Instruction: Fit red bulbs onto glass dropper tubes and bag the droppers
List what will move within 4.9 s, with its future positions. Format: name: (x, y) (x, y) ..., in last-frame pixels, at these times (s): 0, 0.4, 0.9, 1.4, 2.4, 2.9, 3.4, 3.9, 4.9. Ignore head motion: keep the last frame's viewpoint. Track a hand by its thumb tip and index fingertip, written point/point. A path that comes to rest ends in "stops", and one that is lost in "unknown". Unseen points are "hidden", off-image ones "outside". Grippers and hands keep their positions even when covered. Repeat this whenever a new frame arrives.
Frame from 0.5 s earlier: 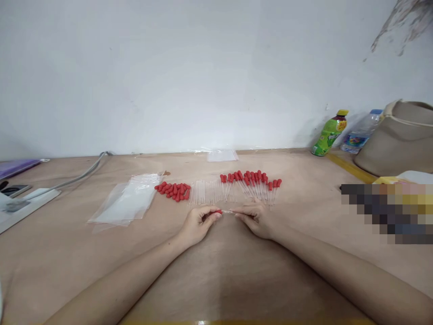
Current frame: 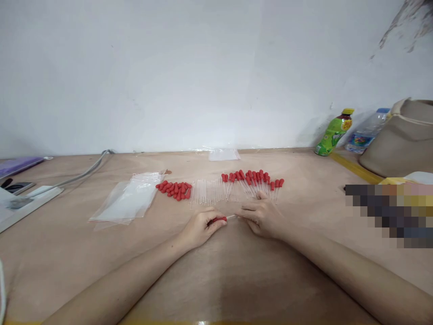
red rubber bulb: (221, 219) (217, 214) (218, 219) (217, 215) (252, 190) (269, 177) stops
left hand: (225, 220)/(227, 221) (223, 216)/(224, 213) (224, 223)/(226, 220) (223, 217)/(225, 214) (218, 215)/(221, 212) (219, 216)/(222, 213) (194, 193)/(191, 194) (191, 191)/(188, 192) (218, 209)/(220, 209)
right hand: (243, 214)/(236, 217) (241, 213)/(238, 214) (237, 216)/(241, 225) (231, 212)/(236, 223) (273, 184)/(275, 189) (245, 185)/(247, 188) (241, 192)/(242, 195) (241, 205)/(236, 203) (238, 210)/(233, 210)

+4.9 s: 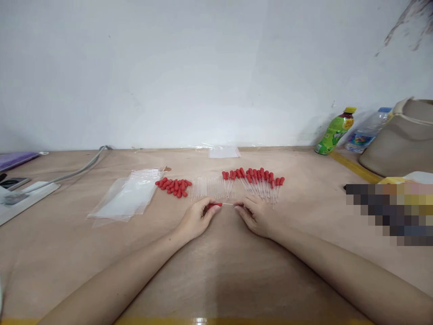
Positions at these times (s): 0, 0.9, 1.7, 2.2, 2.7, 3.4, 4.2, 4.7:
red rubber bulb: (216, 205) (217, 210) (217, 209) (217, 214) (217, 213) (252, 168) stops
left hand: (219, 207)/(220, 207) (222, 213)/(222, 213) (221, 213)/(222, 211) (223, 216)/(224, 214) (222, 216)/(224, 213) (220, 214)/(223, 204) (220, 214)/(223, 209) (216, 209)/(218, 205)
right hand: (239, 208)/(234, 208) (236, 210)/(232, 212) (237, 210)/(237, 213) (235, 212)/(234, 215) (232, 212)/(236, 219) (256, 176)/(261, 179) (241, 180)/(244, 182) (235, 184)/(238, 188)

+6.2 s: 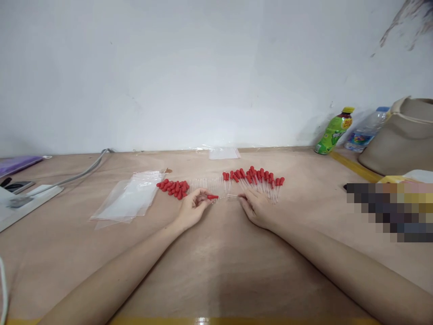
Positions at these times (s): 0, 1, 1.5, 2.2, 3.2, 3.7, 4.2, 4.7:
red rubber bulb: (212, 197) (216, 208) (215, 207) (215, 210) (257, 169) stops
glass dropper tube: (235, 196) (231, 207) (230, 206) (229, 209) hidden hidden hidden hidden
left hand: (212, 200)/(211, 196) (220, 210)/(223, 210) (220, 211)/(222, 206) (221, 214)/(223, 210) (218, 212)/(221, 207) (218, 213)/(222, 208) (218, 213)/(222, 208) (216, 210)/(219, 206)
right hand: (242, 199)/(239, 199) (234, 206)/(230, 210) (235, 207)/(232, 206) (232, 208)/(231, 214) (256, 176)/(264, 183) (235, 180)/(239, 184) (237, 183)/(239, 187) (242, 181)/(245, 186)

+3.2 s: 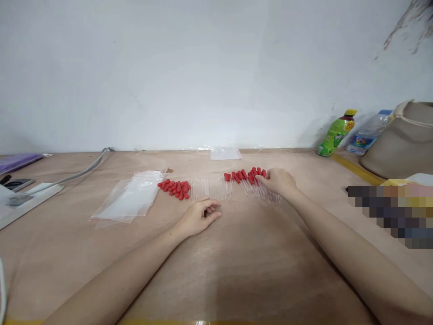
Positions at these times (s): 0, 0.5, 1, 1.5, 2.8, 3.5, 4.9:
glass dropper tube: hidden hidden hidden hidden (239, 197) (238, 201) (235, 209)
left hand: (220, 214)/(222, 208) (220, 214)/(223, 209) (220, 214)/(223, 209) (217, 211)/(220, 207) (188, 186)/(184, 190) (223, 216)/(224, 211) (224, 215)/(225, 211)
right hand: (258, 178)/(266, 185) (236, 182)/(240, 185) (239, 184)/(241, 188) (244, 182)/(246, 187) (246, 200)/(239, 198) (245, 202)/(241, 202) (243, 211)/(241, 213)

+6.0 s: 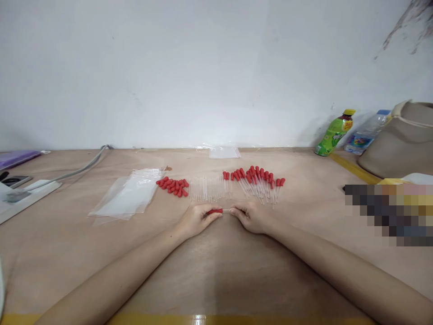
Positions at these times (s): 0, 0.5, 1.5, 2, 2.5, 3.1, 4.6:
red rubber bulb: (216, 211) (227, 192) hidden hidden hidden hidden hidden
glass dropper tube: (230, 210) (241, 199) hidden hidden hidden hidden hidden
left hand: (220, 214)/(223, 211) (218, 212)/(218, 198) (217, 212)/(220, 208) (217, 212)/(220, 208) (217, 213)/(220, 209) (211, 206)/(213, 204) (217, 208)/(212, 205)
right hand: (232, 210)/(234, 219) (241, 197)/(246, 205) (226, 180)/(232, 182) (237, 179)/(239, 182) (227, 179)/(230, 179) (228, 181)/(231, 184) (239, 201)/(236, 202)

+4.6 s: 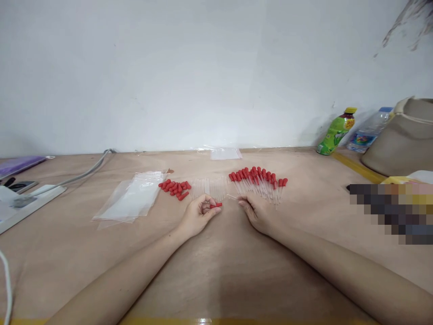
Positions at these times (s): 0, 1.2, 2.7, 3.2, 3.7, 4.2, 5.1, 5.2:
glass dropper tube: (235, 199) (233, 209) (235, 208) hidden hidden hidden hidden hidden
left hand: (220, 209)/(215, 207) (222, 216)/(225, 215) (221, 214)/(222, 205) (218, 214)/(220, 210) (218, 214)/(221, 210) (197, 198)/(198, 199) (215, 205)/(218, 205) (218, 207)/(220, 206)
right hand: (242, 202)/(239, 203) (238, 209)/(233, 211) (240, 207)/(240, 211) (257, 179)/(262, 186) (231, 184)/(234, 187) (234, 185)/(238, 186) (243, 205)/(237, 202) (241, 207)/(237, 205)

